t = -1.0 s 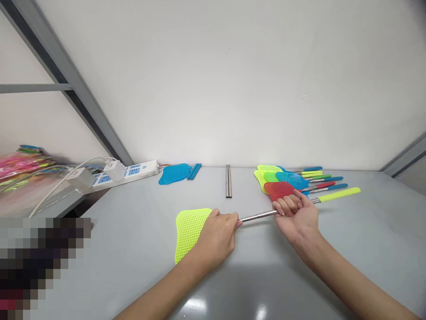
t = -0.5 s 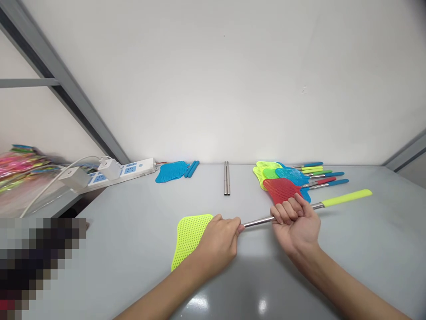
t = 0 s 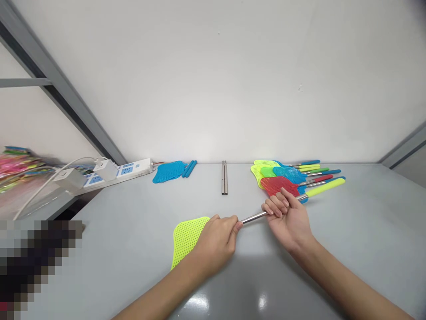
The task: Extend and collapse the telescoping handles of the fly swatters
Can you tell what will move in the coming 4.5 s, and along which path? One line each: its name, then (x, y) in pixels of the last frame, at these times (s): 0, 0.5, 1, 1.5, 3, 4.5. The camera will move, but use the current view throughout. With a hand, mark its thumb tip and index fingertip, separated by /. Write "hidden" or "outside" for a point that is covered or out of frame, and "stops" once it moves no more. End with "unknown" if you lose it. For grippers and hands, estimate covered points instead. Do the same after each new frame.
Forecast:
left hand: (240, 224)/(232, 238) (241, 219)/(234, 234) (240, 219)/(237, 232) (243, 221)/(237, 233) (243, 228)/(233, 247) (243, 223)/(235, 238)
right hand: (282, 189)/(289, 206) (277, 195)/(275, 191) (280, 190)/(287, 193) (279, 193)/(290, 199) (283, 195)/(291, 216) (280, 202)/(288, 210)

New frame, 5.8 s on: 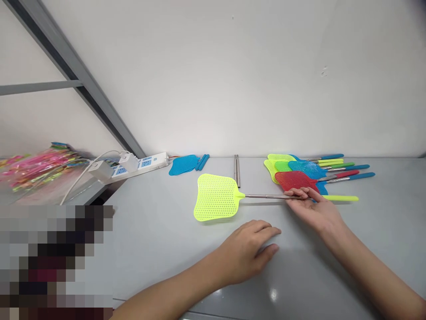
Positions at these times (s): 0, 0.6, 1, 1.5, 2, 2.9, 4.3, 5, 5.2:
neon yellow telescoping fly swatter: (268, 196) (267, 195) (264, 197) (262, 197) (264, 201) (262, 202) (261, 202) (257, 203) (257, 203)
left hand: (276, 249)/(286, 236) (258, 212)/(264, 210) (235, 197)/(242, 203) (225, 193)/(234, 205) (233, 196)/(243, 207) (233, 197)/(241, 200) (230, 195)/(236, 201) (239, 196)/(237, 203) (238, 195)/(237, 204)
right hand: (303, 193)/(313, 194) (302, 192)/(312, 194) (295, 194)/(305, 193) (295, 191)/(308, 201) (297, 193)/(310, 205) (293, 195)/(306, 205) (290, 198)/(304, 205) stops

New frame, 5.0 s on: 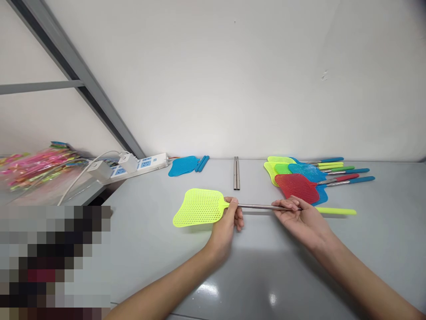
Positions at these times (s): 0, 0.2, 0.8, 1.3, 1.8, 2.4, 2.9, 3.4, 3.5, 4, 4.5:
neon yellow telescoping fly swatter: (257, 206) (257, 206) (259, 204) (259, 214) (255, 221) (253, 218) (257, 217) (259, 223) (260, 223) (261, 228) (263, 222)
left hand: (238, 198)/(237, 205) (238, 198)/(237, 207) (240, 198)/(236, 204) (252, 207)/(248, 238) (248, 211)/(235, 239) (244, 203)/(236, 236) (243, 206)/(236, 232) (247, 213)/(236, 239) (247, 213)/(235, 239) (251, 217)/(239, 244) (249, 212)/(243, 243)
right hand: (288, 200)/(302, 207) (288, 200)/(302, 207) (289, 198)/(305, 206) (276, 192)/(273, 203) (264, 210)/(280, 235) (265, 206)/(277, 230) (269, 208)/(286, 232) (268, 213)/(285, 237) (267, 214)/(284, 239) (265, 218)/(280, 246) (263, 208)/(269, 247)

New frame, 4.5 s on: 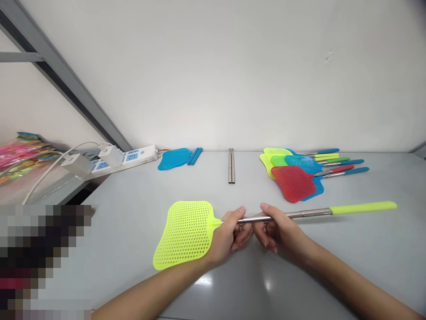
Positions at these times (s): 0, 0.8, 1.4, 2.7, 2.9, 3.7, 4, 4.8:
neon yellow telescoping fly swatter: (260, 219) (258, 214) (258, 210) (260, 208) (260, 207) (260, 206) (262, 204) (263, 202)
left hand: (245, 208)/(238, 241) (234, 203)/(237, 244) (240, 204)/(242, 230) (247, 205)/(253, 226) (245, 205)/(252, 224) (254, 213)/(258, 228) (252, 211)/(256, 220) (262, 225)/(249, 191)
right hand: (259, 204)/(266, 244) (259, 201)/(265, 234) (259, 201)/(265, 229) (261, 198)/(263, 225) (261, 198)/(263, 225) (264, 197)/(266, 225) (266, 195)/(268, 223) (267, 193)/(273, 221)

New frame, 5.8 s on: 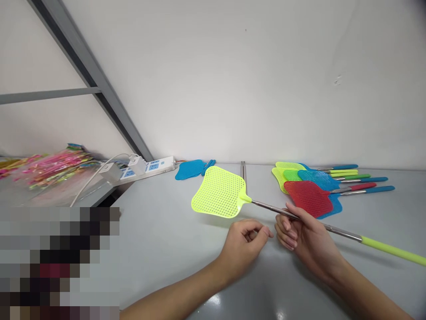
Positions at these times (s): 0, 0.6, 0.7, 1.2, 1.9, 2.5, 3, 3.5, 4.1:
neon yellow telescoping fly swatter: (285, 212) (286, 212) (287, 210) (296, 208) (292, 211) (288, 224) (291, 223) stops
left hand: (269, 229)/(275, 241) (249, 206)/(255, 209) (236, 198)/(245, 203) (216, 178)/(222, 179) (232, 193)/(236, 197) (231, 205)/(235, 210) (235, 206)/(239, 211) (238, 206)/(241, 212) (240, 206)/(243, 210)
right hand: (287, 203)/(291, 230) (289, 204)/(294, 230) (290, 203)/(295, 227) (294, 200)/(300, 222) (291, 202)/(298, 226) (280, 214)/(290, 235) stops

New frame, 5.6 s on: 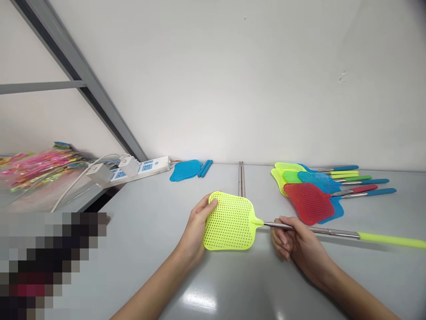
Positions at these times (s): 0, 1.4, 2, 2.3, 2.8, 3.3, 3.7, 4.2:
neon yellow telescoping fly swatter: (294, 228) (298, 225) (308, 219) (302, 222) (285, 237) (271, 219) (268, 225) (269, 230)
left hand: (218, 200)/(224, 193) (228, 235)/(255, 212) (214, 240)/(244, 203) (230, 235)/(252, 208) (252, 239)/(261, 238) (245, 231)/(250, 231) (248, 235)/(244, 245) (249, 237)/(242, 252)
right hand: (279, 216)/(288, 241) (283, 214)/(290, 237) (291, 208)/(297, 230) (286, 210)/(292, 233) (266, 222)/(283, 254) (299, 198)/(312, 222) (321, 197)/(331, 196) (338, 203)/(355, 209)

